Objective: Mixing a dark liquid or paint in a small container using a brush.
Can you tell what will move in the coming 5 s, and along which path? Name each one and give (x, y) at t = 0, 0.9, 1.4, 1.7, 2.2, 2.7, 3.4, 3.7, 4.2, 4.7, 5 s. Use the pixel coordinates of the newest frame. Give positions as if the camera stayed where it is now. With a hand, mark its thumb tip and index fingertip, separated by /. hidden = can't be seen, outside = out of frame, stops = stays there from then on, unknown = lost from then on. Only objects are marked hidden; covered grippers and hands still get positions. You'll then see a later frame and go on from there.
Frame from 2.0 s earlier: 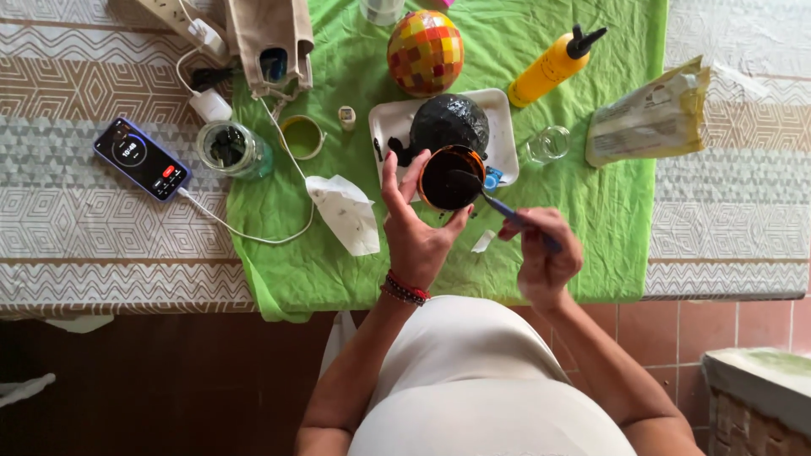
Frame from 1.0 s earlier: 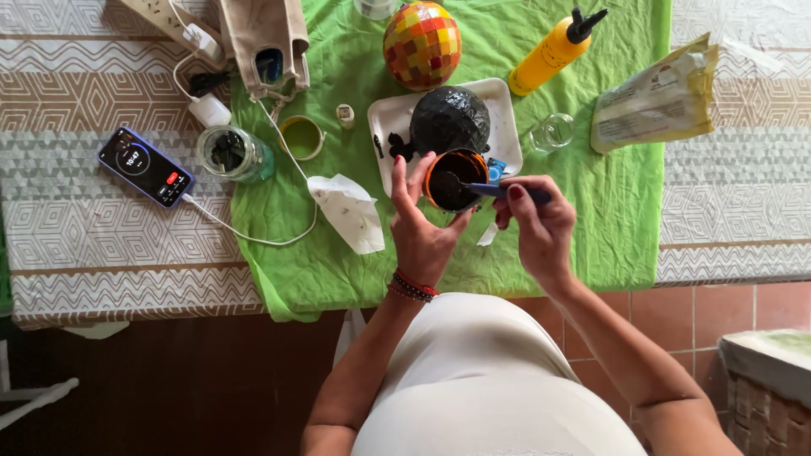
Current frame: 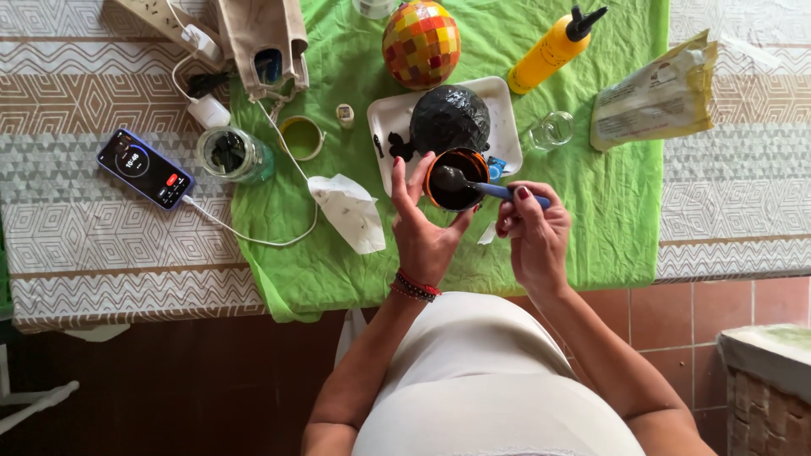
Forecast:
blue-handled spoon: (493, 190) (500, 206) (497, 211) (507, 187) (506, 189) (511, 194) (483, 211) (505, 205) (502, 207) (498, 211) (503, 193)
left hand: (476, 205)/(400, 158) (481, 212)/(409, 160) (481, 215)/(413, 160) (481, 215)/(413, 162) (480, 215)/(412, 162) (481, 214)/(414, 161) (481, 217)/(418, 162) (481, 214)/(415, 162) stops
right hand: (525, 190)/(516, 187) (502, 205)/(494, 200) (497, 207)/(490, 204) (501, 184)/(494, 181) (501, 187)/(495, 184) (510, 189)/(502, 187) (484, 211)/(473, 204) (506, 205)/(498, 200) (505, 205)/(496, 202) (497, 209)/(491, 208) (500, 190)/(492, 185)

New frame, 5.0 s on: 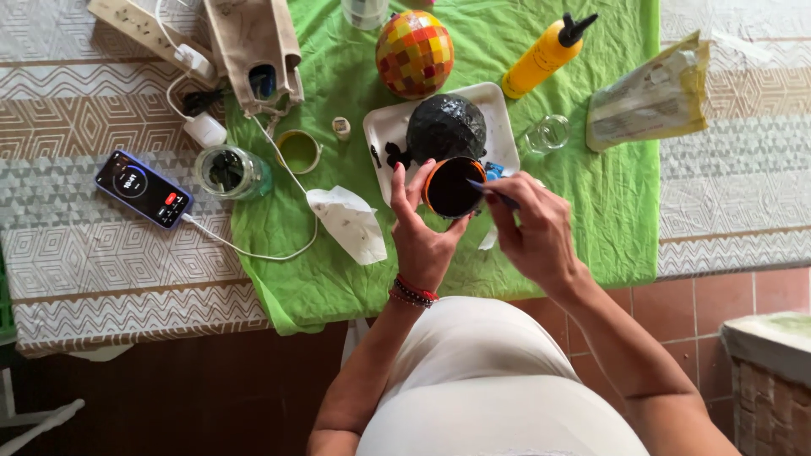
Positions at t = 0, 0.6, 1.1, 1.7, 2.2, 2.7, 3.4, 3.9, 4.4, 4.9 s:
blue-handled spoon: (490, 193) (493, 204) (488, 209) (479, 200) (486, 190) (484, 203) (515, 213) (493, 212) (502, 205) (497, 201)
right hand: (487, 190)/(480, 185) (494, 201)/(489, 200) (490, 206)/(481, 205) (480, 201)/(466, 195) (486, 190)/(474, 187) (513, 199)/(501, 196) (548, 240)/(542, 226) (508, 229)/(506, 222) (514, 201)/(507, 205) (535, 202)/(524, 201)

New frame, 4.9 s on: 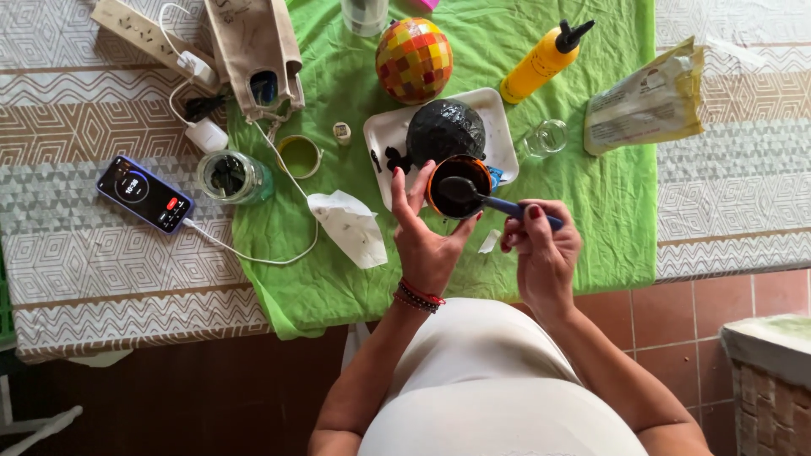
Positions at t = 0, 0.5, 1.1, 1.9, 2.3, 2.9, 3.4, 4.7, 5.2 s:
small orange cup of black paint: (460, 186) (471, 196) (472, 204) (460, 189) (464, 192) (469, 198) (474, 203) (463, 193) (451, 218)
blue-handled spoon: (499, 204) (483, 224) (498, 191) (490, 212) (515, 215) (477, 216) (487, 198) (524, 216) (471, 241)
left hand: (481, 213)/(399, 169) (484, 224)/(412, 170) (479, 227)/(421, 179) (477, 211)/(401, 173) (487, 218)/(399, 173) (481, 221)/(406, 173) (486, 225)/(416, 179) (485, 218)/(400, 171) (463, 244)/(410, 196)
right hand: (538, 206)/(527, 204) (502, 239)/(494, 235) (509, 194)/(506, 189) (521, 216)/(514, 213) (536, 227)/(541, 221) (492, 229)/(482, 223) (504, 203)/(493, 202) (544, 230)/(549, 223) (475, 247)/(478, 226)

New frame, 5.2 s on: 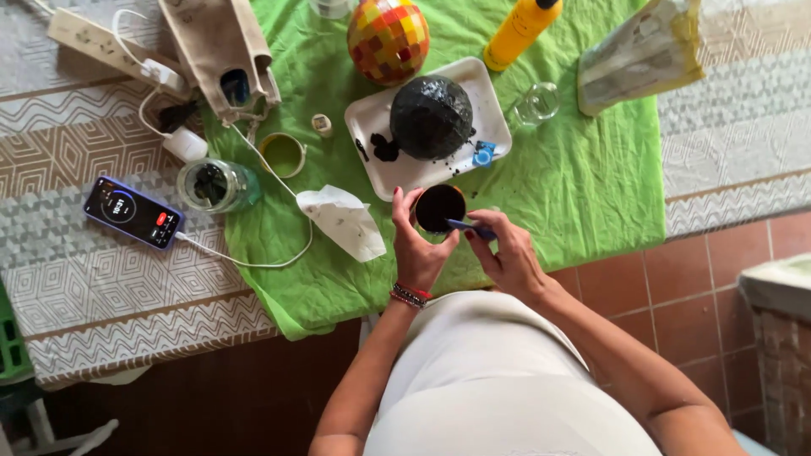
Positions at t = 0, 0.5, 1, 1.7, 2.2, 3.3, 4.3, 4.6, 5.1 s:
blue-handled spoon: (466, 227) (469, 219) (464, 214) (468, 216) (476, 212) (465, 196) stops
white paper towel: (345, 222) (345, 222) (345, 222) (345, 222) (345, 222) (345, 222) (345, 222) (345, 222) (311, 199)
white foam tray with black ball: (428, 129) (428, 129) (428, 129) (428, 129) (428, 129) (428, 129) (413, 131) (406, 133) (405, 128)
left hand: (459, 230)/(397, 188) (457, 231)/(429, 196) (455, 228)/(422, 188) (453, 237)/(425, 196) (436, 241)/(415, 198) (372, 184)/(352, 149) (354, 194)/(328, 182) (349, 199)/(325, 184) (326, 204)/(323, 183)
right hand: (469, 234)/(470, 213) (472, 228)/(475, 208) (471, 221)/(467, 207) (473, 229)/(467, 214) (486, 208)/(485, 198) (493, 159)/(498, 149) (500, 170)/(502, 164) (496, 174)/(497, 167) (495, 164)/(495, 158)

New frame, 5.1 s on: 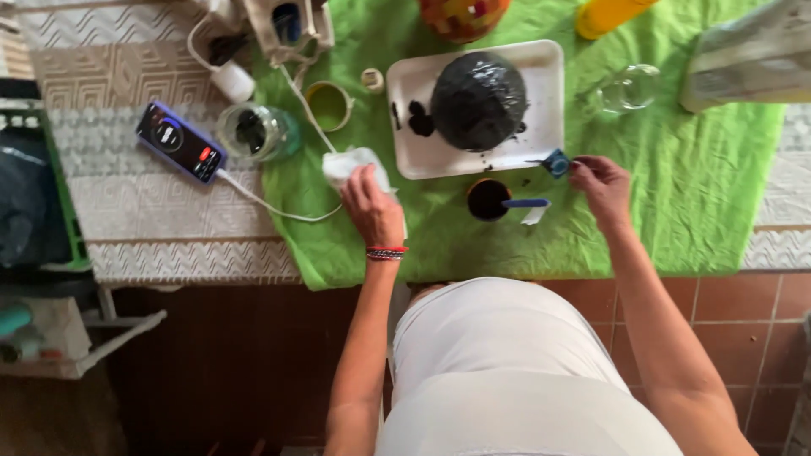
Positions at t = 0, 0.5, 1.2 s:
white paper towel: (359, 181) (371, 198) (486, 248)
left hand: (375, 183)/(375, 162) (359, 186)/(368, 147) (469, 225)/(479, 223)
right hand: (577, 166)/(578, 157) (584, 165)/(590, 145) (516, 189)/(496, 170)

